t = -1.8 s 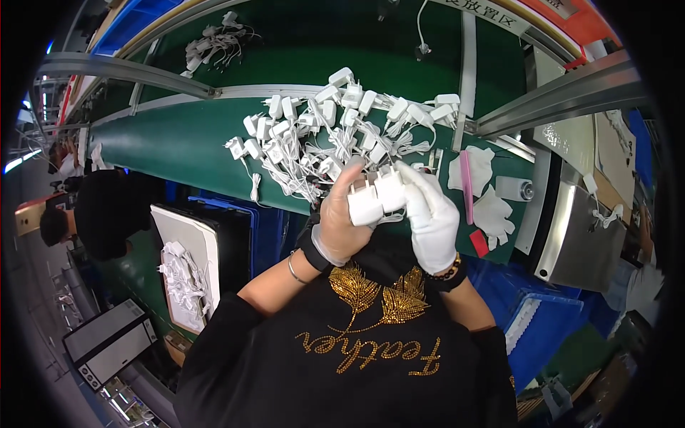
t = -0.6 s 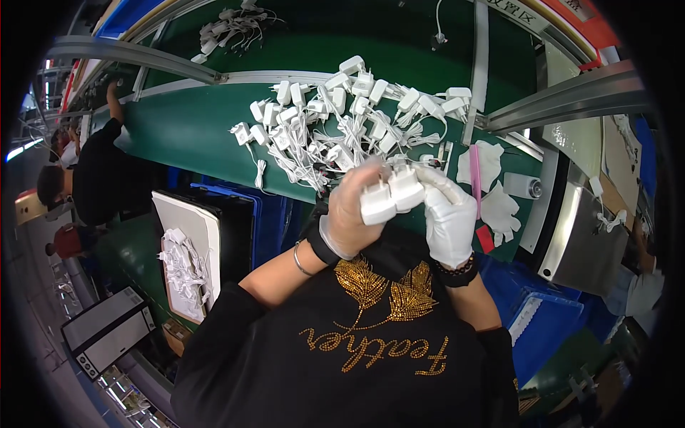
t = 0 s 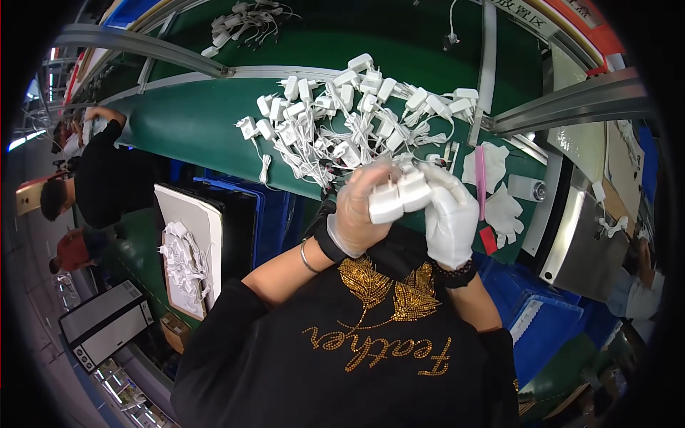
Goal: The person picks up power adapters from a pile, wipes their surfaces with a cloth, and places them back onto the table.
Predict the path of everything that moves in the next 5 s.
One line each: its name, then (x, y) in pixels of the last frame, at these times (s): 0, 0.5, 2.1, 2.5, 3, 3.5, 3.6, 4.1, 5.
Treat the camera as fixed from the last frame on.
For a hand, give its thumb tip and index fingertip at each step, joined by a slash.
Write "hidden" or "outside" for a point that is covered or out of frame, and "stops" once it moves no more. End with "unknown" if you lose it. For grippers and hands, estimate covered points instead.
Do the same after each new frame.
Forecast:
pair of white power adapters: (399, 198) (388, 189) (391, 197) (403, 208) (416, 213) (406, 195) (400, 187) (364, 164) (371, 178)
small thin brush: (454, 156) (454, 156) (454, 156) (454, 156) (454, 156) (454, 156) (454, 156) (455, 165) (456, 177)
left hand: (398, 200)/(382, 165) (395, 201)/(371, 149) (399, 216)/(380, 150) (400, 218)/(388, 163) (410, 221)/(407, 172) (404, 204)/(393, 146) (398, 197)/(385, 138) (368, 177)/(348, 120) (373, 189)/(359, 128)
right hand: (428, 190)/(422, 166) (402, 204)/(407, 178) (407, 219)/(425, 192) (418, 227)/(441, 201) (423, 234)/(443, 210) (443, 211)/(463, 183) (457, 196)/(470, 174) (446, 169)/(457, 158) (454, 165)/(460, 164)

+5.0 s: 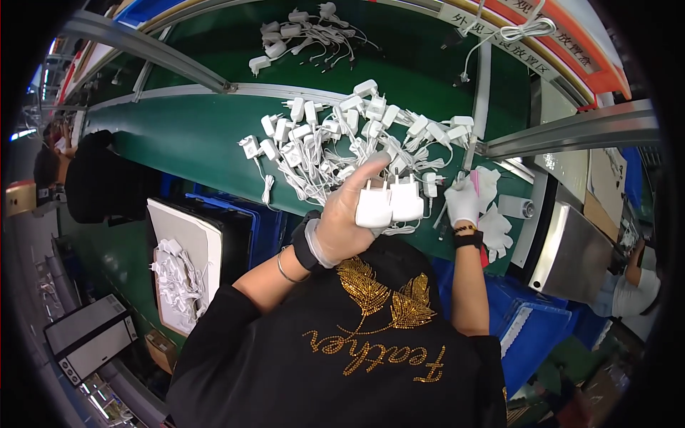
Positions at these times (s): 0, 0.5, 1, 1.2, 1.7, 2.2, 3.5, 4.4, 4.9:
pair of white power adapters: (389, 204) (383, 205) (382, 203) (394, 207) (400, 216) (406, 227) (406, 227) (413, 225) (413, 226)
small thin brush: (451, 198) hidden hidden hidden (469, 190) stops
small metal blade: hidden hidden (451, 183) (448, 185) (462, 220) (450, 233) hidden hidden hidden
left hand: (388, 213)/(382, 158) (384, 218)/(371, 159) (385, 216)/(373, 159) (391, 215)/(387, 162) (389, 218)/(397, 168) (396, 232)/(412, 187) (396, 231)/(415, 185) (405, 231)/(427, 184) (403, 232)/(426, 185)
right hand: (448, 187)/(453, 185) (441, 187)/(450, 183) (445, 190)/(454, 188) (447, 190)/(455, 190) (466, 227)/(472, 214) (453, 240)/(457, 230) (467, 228)/(468, 216) (430, 249)/(431, 233) (431, 249)/(431, 233)

